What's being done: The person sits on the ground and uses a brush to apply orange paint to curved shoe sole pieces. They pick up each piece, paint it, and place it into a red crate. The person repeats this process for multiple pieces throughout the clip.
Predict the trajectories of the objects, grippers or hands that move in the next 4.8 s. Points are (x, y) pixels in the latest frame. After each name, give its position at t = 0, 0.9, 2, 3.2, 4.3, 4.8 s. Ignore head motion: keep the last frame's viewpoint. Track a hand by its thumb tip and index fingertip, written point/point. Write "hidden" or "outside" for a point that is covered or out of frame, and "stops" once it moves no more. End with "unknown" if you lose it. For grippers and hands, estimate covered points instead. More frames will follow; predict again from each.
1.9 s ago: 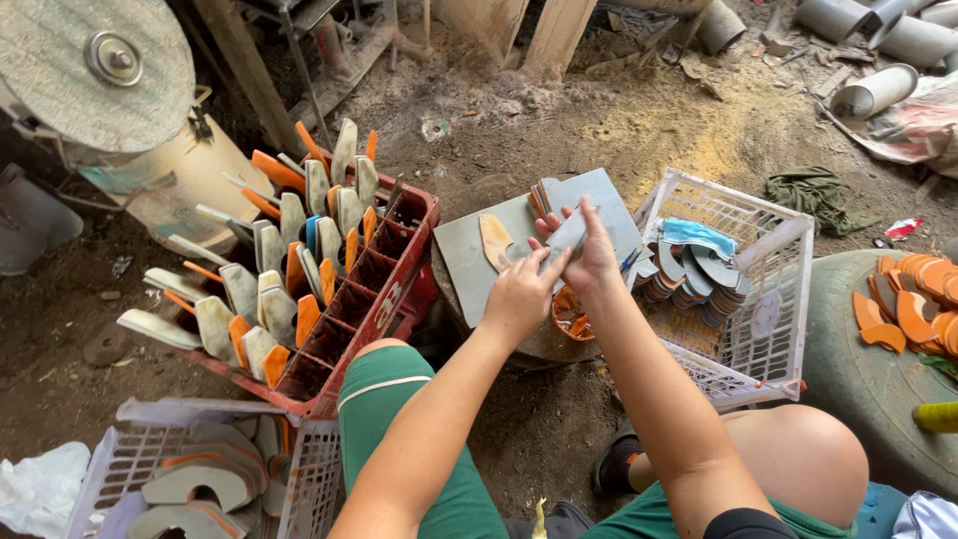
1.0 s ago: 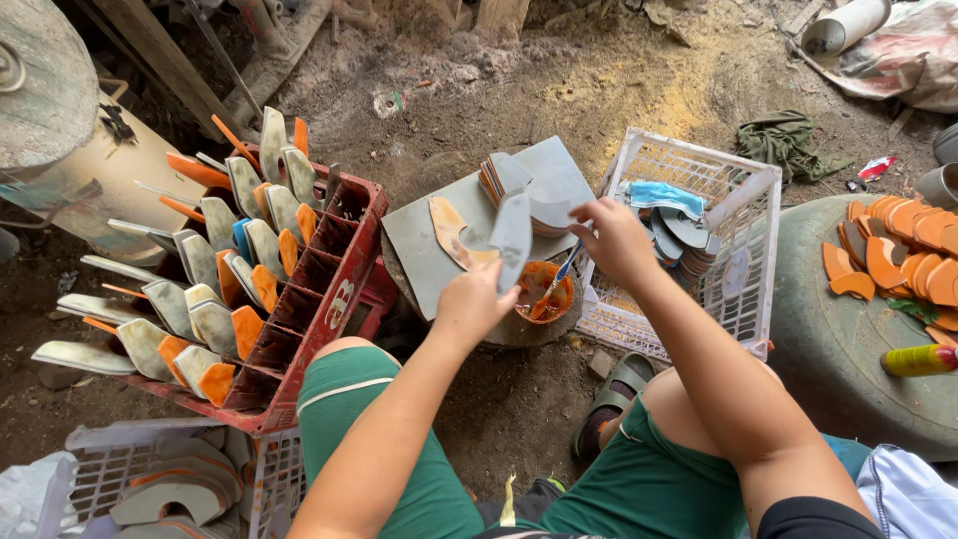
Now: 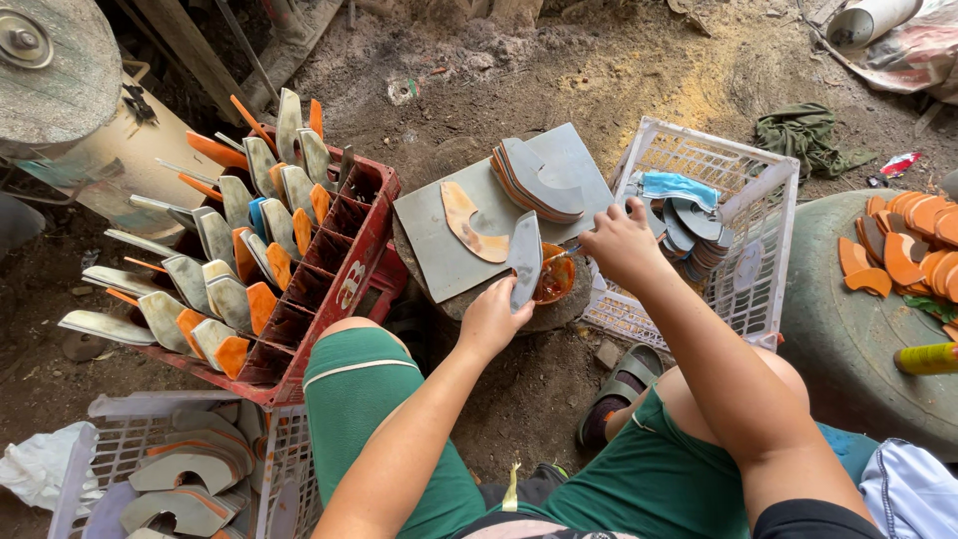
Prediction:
gray curved sole piece: (525, 256) (470, 178) (557, 248) (510, 236) (516, 238) (511, 229)
blue-handled brush with orange-stained head: (567, 253) (618, 212) (613, 189) (549, 245) (541, 238) (535, 253)
left hand: (533, 304)/(513, 279) (470, 242)/(454, 205) (529, 296)/(533, 262) (484, 276)/(495, 246) (486, 276)/(500, 242) (481, 272)/(492, 244)
right hand: (597, 249)/(589, 247) (643, 243)/(648, 234) (596, 218)/(593, 204) (572, 259)/(566, 246) (556, 251)/(552, 238) (560, 259)/(557, 248)

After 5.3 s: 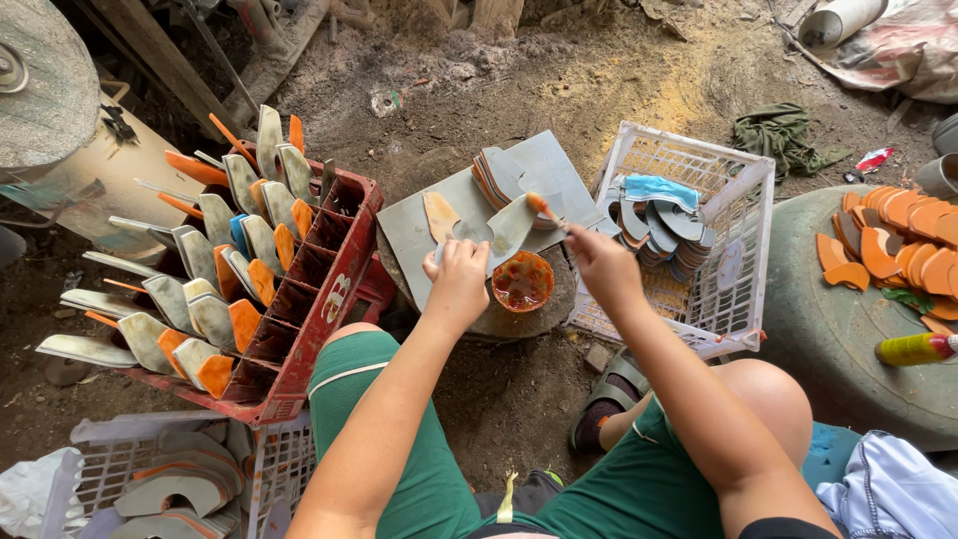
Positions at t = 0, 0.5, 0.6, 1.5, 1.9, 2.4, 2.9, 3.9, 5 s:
gray curved sole piece: (504, 237) (508, 239) (509, 238) (498, 233) (508, 234) (509, 239) (512, 241) (502, 261) (490, 261)
blue-handled brush with orange-stained head: (558, 220) (575, 214) (580, 212) (539, 251) (526, 263) (563, 221) (558, 227) (535, 268) (548, 283)
left hand: (473, 279)/(486, 248) (477, 282)/(489, 245) (482, 284)/(489, 246) (487, 273)/(478, 241) (493, 276)/(485, 241) (490, 278)/(495, 243) (485, 277)/(497, 245) (475, 271)/(500, 270) (468, 270)/(492, 264)
right hand: (563, 249)/(560, 237) (592, 235)/(587, 225) (596, 233)/(588, 229) (555, 265)/(553, 253) (558, 268)/(550, 254) (573, 244)/(574, 234) (570, 245)/(573, 235) (555, 272)/(557, 261) (559, 290)/(571, 288)

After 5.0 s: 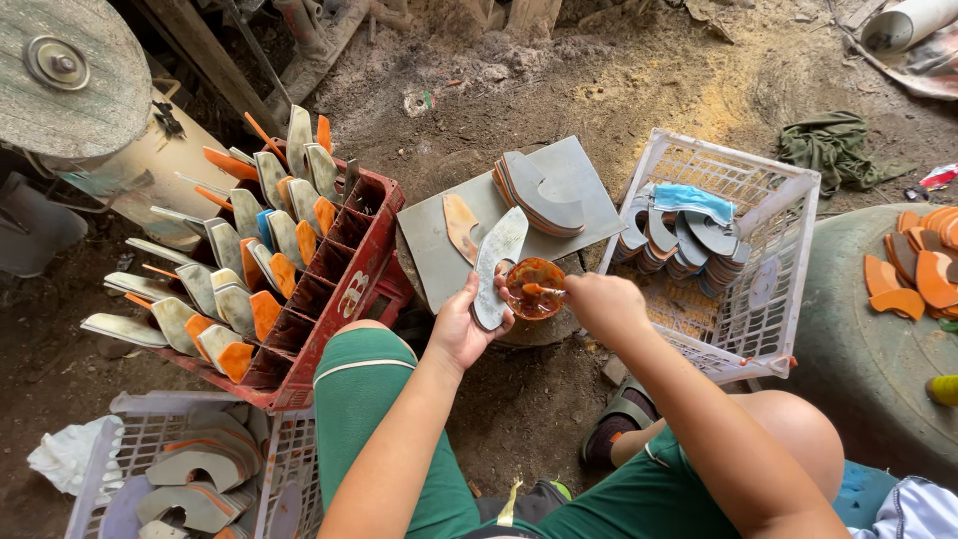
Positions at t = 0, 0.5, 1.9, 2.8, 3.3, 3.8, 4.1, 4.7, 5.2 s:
gray curved sole piece: (493, 265) (504, 263) (497, 254) (508, 260) (503, 262) (505, 263) (501, 260) (514, 262) (507, 257)
blue-handled brush with orange-stained head: (552, 290) (548, 276) (552, 260) (584, 240) (553, 247) (538, 267) (553, 258) (585, 243) (556, 260)
right hand: (562, 299)/(576, 297) (562, 286)/(568, 275) (567, 275)/(573, 271) (594, 257)/(599, 254) (572, 271)/(573, 263) (574, 268)/(572, 267) (575, 274)/(575, 264) (589, 266)/(590, 257) (577, 274)/(577, 263)

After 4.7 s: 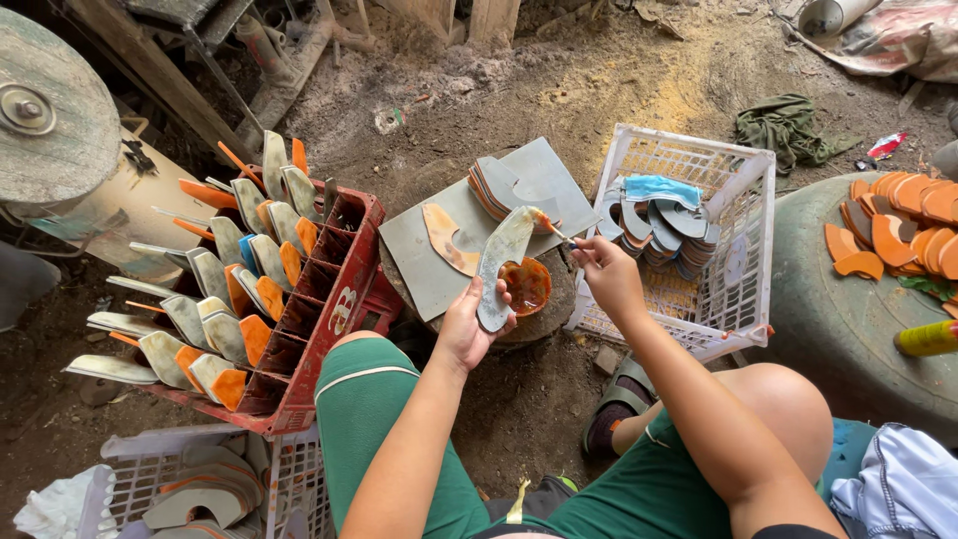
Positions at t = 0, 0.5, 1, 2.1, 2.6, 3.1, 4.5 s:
gray curved sole piece: (498, 264) (490, 259) (492, 263) (489, 252) (530, 207) (529, 258) (537, 276)
blue-handled brush with orange-stained head: (564, 238) (539, 258) (566, 234) (546, 262) (590, 210) (575, 221) (565, 210)
left hand: (473, 278)/(494, 276) (465, 274)/(489, 267) (465, 277)/(488, 276) (477, 271)/(496, 252) (520, 297)/(497, 283) (499, 309)/(529, 231) (498, 311)/(508, 268)
right hand: (570, 261)/(570, 252) (560, 269)/(559, 259) (570, 257)/(569, 251) (538, 288)/(529, 302) (572, 244)/(574, 247) (573, 263)/(578, 264) (563, 252)/(556, 243)

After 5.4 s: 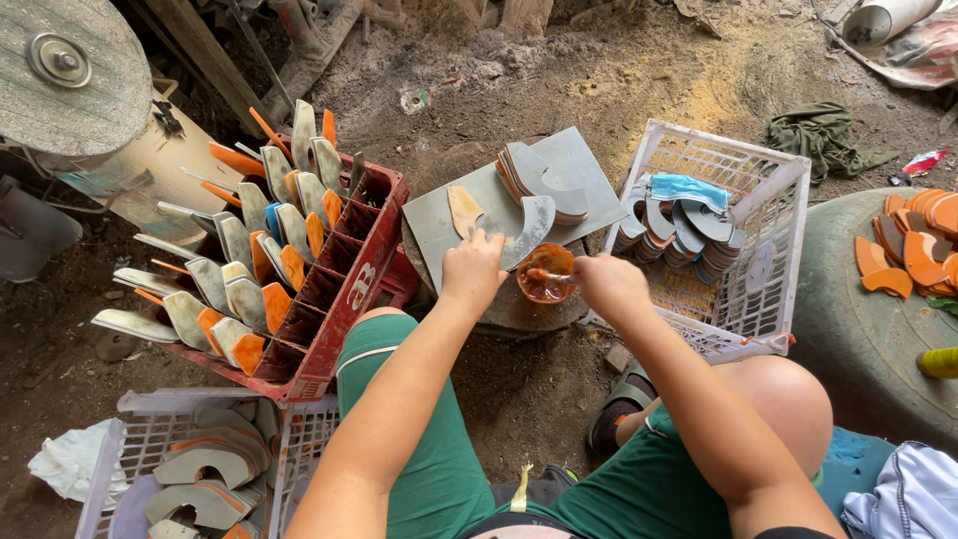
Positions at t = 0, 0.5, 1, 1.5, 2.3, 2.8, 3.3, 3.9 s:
gray curved sole piece: (522, 241) (524, 234) (537, 231) (539, 233) (537, 231) (542, 252) (541, 239) (539, 233)
blue-handled brush with orange-stained head: (557, 277) (593, 252) (555, 267) (586, 244) (567, 269) (575, 265) (574, 271) (557, 283)
left hand: (503, 276)/(497, 243) (507, 273)/(498, 240) (511, 272)/(509, 234) (511, 271)/(513, 234) (510, 270)/(508, 234) (503, 280)/(519, 246) (493, 257)/(508, 236) (500, 263)/(509, 227)
right hand: (576, 277)/(580, 277) (618, 266)/(623, 268) (586, 268)/(591, 269) (591, 265)/(597, 268) (591, 277)/(598, 273) (601, 264)/(600, 260) (581, 278)/(592, 277) (580, 293)/(580, 289)

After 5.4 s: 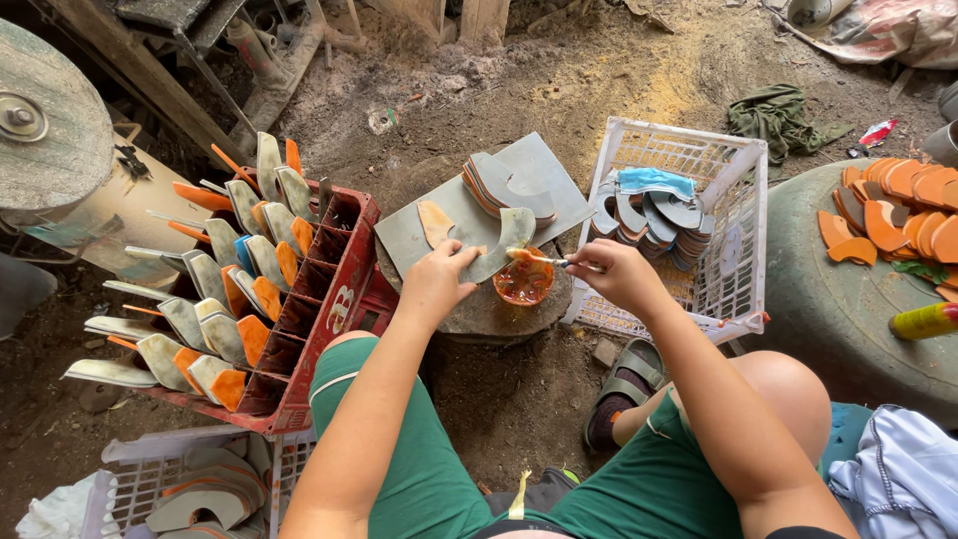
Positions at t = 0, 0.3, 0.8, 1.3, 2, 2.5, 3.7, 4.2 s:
gray curved sole piece: (501, 252) (503, 249) (496, 240) (505, 242) (498, 236) (510, 256) (494, 278) (500, 268)
blue-handled brush with orange-stained head: (549, 260) (575, 233) (536, 264) (532, 265) (596, 205) (555, 244) (542, 268) (552, 242)
left hand: (472, 288)/(478, 251) (470, 288)/(476, 251) (473, 282)/(469, 248) (474, 284)/(478, 247) (473, 278)/(470, 240) (481, 294)/(485, 256) (474, 290)/(506, 283) (479, 274)/(511, 273)
right hand: (575, 263)/(580, 259) (590, 249)/(594, 246) (559, 275)/(558, 268) (556, 269)/(559, 267) (607, 237)/(605, 233) (578, 249)/(579, 243) (561, 277)/(562, 270) (560, 265)/(566, 263)

